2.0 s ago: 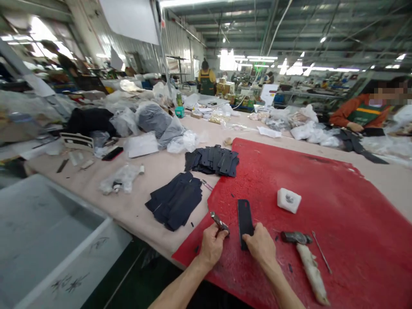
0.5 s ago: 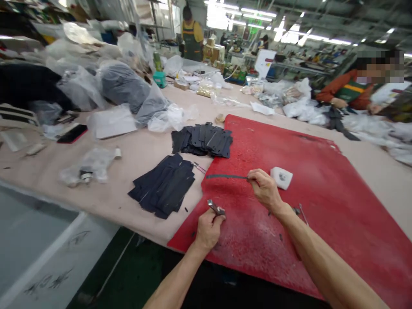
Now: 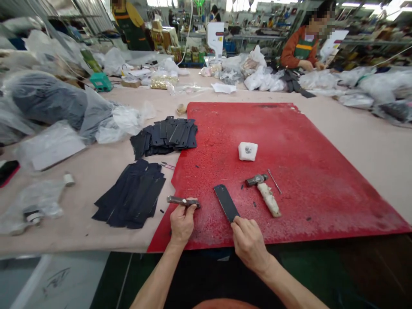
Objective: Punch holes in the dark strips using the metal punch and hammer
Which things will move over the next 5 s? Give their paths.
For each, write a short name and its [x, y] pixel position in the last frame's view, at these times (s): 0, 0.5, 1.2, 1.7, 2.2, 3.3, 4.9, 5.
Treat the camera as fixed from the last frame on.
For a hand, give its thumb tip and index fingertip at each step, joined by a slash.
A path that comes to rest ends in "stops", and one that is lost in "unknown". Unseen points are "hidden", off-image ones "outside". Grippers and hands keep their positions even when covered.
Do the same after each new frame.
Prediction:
metal punch: [183, 202] [185, 202] [202, 188] [211, 189] [213, 188] [221, 187] [225, 186] [226, 187]
dark strip: [227, 205] [226, 207] [222, 211] [224, 219] stops
left hand: [193, 204]/[195, 201] [195, 204]/[197, 201] [212, 194]/[214, 192] [219, 194]/[222, 191] [220, 193]/[223, 190] [223, 194]/[225, 193] stops
right hand: [237, 228]/[230, 227] [228, 223]/[229, 204] [216, 227]/[223, 209] [225, 249]/[224, 211] [221, 245]/[223, 209] [264, 202]/[270, 192] unknown

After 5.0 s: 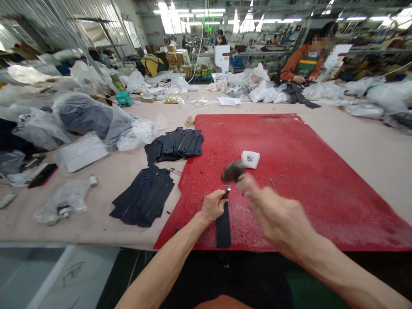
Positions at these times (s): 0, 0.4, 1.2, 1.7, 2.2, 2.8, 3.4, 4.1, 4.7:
metal punch: [227, 192] [226, 192] [202, 186] [210, 194] [213, 196] [217, 200] [218, 201] [222, 204] [225, 201]
hammer with white wrapped handle: hidden [256, 186] [263, 195] stops
dark strip: [223, 225] [223, 225] [223, 221] [226, 195] stops
left hand: [225, 200]/[227, 200] [224, 199]/[226, 200] [211, 191]/[213, 191] [218, 201]/[221, 200] [222, 201]/[224, 200] [225, 205]/[228, 202] [226, 206]/[229, 203] [227, 206]/[231, 202] [228, 207]/[232, 205]

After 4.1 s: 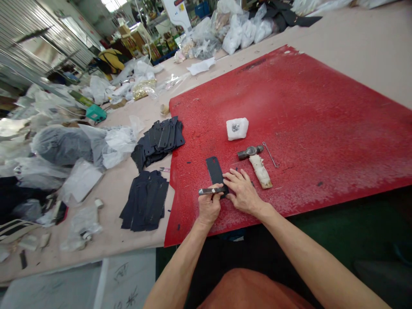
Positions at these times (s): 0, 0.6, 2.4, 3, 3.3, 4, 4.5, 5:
metal punch: [212, 191] [215, 187] [222, 185] [214, 185] [198, 178] [187, 196] [186, 195] [183, 196]
hammer with white wrapped handle: [258, 166] [257, 164] [225, 196] [253, 162] [256, 169] stops
dark strip: [216, 175] [216, 175] [216, 175] [216, 175] [216, 175] [213, 178] [211, 183] [209, 183]
left hand: [218, 191]/[222, 186] [220, 192]/[224, 188] [221, 192]/[223, 193] [218, 191]/[222, 189] [207, 184]/[211, 182] [195, 198]/[198, 195] [194, 198]/[197, 195] [191, 198]/[195, 195]
right hand: [230, 194]/[221, 183] [258, 175]/[263, 163] [247, 222]/[219, 196] [239, 184]/[234, 170] [228, 195]/[221, 185] [216, 194]/[222, 183] [216, 181]/[221, 169] [210, 184]/[211, 184]

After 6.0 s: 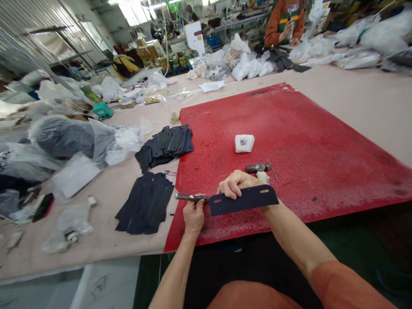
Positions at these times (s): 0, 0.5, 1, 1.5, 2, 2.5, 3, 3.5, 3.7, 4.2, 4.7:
metal punch: [191, 197] [189, 197] [193, 201] [198, 199] [197, 198] [192, 198] [191, 196] [212, 183] [213, 183] [213, 184] [218, 182]
dark strip: [243, 200] [233, 190] [188, 157] hidden hidden hidden hidden hidden hidden hidden hidden
dark strip: hidden hidden hidden hidden [149, 208] [230, 203] [230, 208] stops
left hand: [201, 199]/[204, 197] [201, 200]/[203, 197] [199, 207]/[203, 207] [203, 208]/[205, 208] [202, 207]/[204, 207] [199, 202]/[203, 199] [202, 197]/[205, 196] [220, 186]/[222, 184] stops
right hand: [237, 192]/[242, 197] [230, 184]/[231, 185] [184, 150]/[193, 150] [162, 202]/[153, 200] [157, 197]/[153, 198] [228, 199]/[229, 190] [229, 206]/[228, 194] [229, 209]/[226, 193] [229, 208]/[226, 192] [227, 208]/[226, 192] [235, 205]/[231, 192]

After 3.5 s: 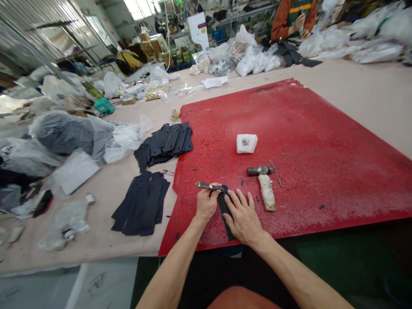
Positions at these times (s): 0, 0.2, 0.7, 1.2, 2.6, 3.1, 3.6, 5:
metal punch: [210, 186] [211, 186] [212, 187] [217, 185] [224, 182] [224, 183] [222, 183] [209, 198]
hammer with white wrapped handle: [265, 186] [265, 186] [265, 186] [265, 186] [327, 112] [241, 168] [257, 178] [261, 180]
dark strip: [227, 213] [228, 214] [228, 214] [228, 214] [228, 214] [228, 214] [228, 214] [219, 189]
left hand: [218, 189]/[221, 187] [219, 189]/[222, 187] [220, 190]/[223, 187] [221, 189]/[224, 187] [224, 191]/[225, 191] [223, 191]/[225, 191] [223, 191]/[225, 190] [218, 204]/[221, 200]
right hand: [227, 214]/[224, 196] [227, 213]/[225, 196] [225, 214]/[225, 196] [234, 211]/[230, 197] [272, 185]/[314, 109] [261, 203]/[245, 170] [256, 188]/[257, 173] [232, 200]/[223, 189]

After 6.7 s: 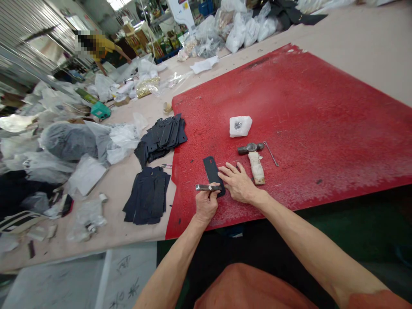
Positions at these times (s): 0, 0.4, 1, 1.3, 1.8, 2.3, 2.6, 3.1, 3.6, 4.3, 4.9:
metal punch: [208, 187] [212, 184] [217, 183] [217, 182] [217, 182] [219, 185] [218, 183] [210, 185] [185, 190] [201, 179] [203, 180]
hammer with white wrapped handle: [255, 162] [254, 158] [255, 162] [247, 144] [259, 155] [248, 169] [246, 171] [258, 169] stops
left hand: [215, 190]/[218, 185] [217, 190]/[220, 186] [218, 192]/[219, 192] [217, 192]/[219, 192] [218, 191]/[219, 192] [218, 190]/[219, 191] [217, 191]/[219, 193] [215, 191]/[218, 188] [194, 192]/[197, 190] [208, 185]/[211, 182] [209, 185]/[211, 182]
right hand: [226, 185]/[217, 175] [245, 171]/[250, 157] [247, 169]/[248, 160] [236, 182]/[238, 141] [220, 214]/[197, 172] unknown

